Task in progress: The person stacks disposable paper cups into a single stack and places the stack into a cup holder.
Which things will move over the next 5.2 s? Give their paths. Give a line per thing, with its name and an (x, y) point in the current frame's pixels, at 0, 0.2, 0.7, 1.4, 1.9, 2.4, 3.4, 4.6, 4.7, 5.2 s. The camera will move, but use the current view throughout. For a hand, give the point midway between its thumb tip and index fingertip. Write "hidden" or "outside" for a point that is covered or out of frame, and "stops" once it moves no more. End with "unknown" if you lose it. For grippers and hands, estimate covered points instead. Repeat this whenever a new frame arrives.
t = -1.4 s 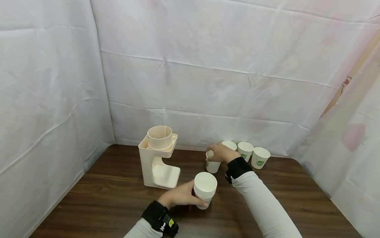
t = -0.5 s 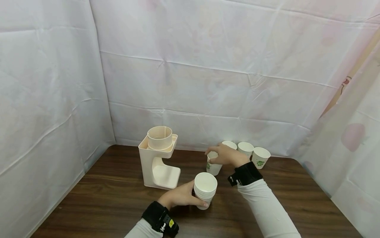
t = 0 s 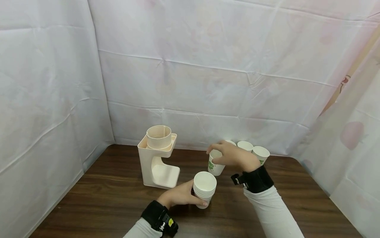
white paper cup with green logo: (216, 164) (215, 163) (212, 166) (207, 174) (205, 178) stops
right hand: (209, 159) (208, 158) (206, 163) (199, 172) (197, 178) (195, 183) (195, 187) (210, 183) (212, 181) (218, 169)

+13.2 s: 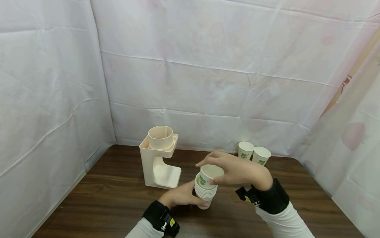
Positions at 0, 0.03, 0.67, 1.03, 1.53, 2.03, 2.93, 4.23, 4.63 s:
right hand: (203, 177) (202, 177) (199, 184) (198, 186) (197, 187) (197, 188) (211, 183) (235, 170) (246, 162)

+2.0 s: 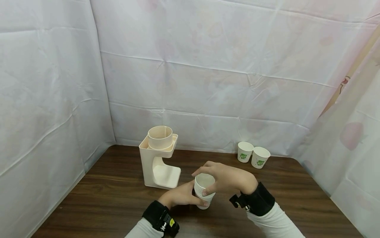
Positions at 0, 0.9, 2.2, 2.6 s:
right hand: (197, 187) (210, 183) (234, 170) (246, 162)

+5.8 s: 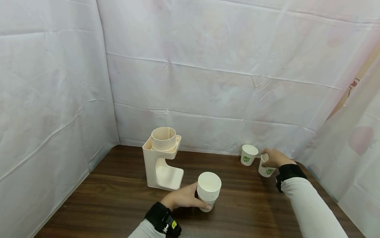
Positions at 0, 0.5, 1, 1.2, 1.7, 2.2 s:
white paper cup with green logo: (267, 166) (266, 167) (266, 170) (263, 170) (256, 169) (248, 165)
right hand: (263, 161) (260, 161) (258, 165) (256, 165) (252, 164) (247, 162)

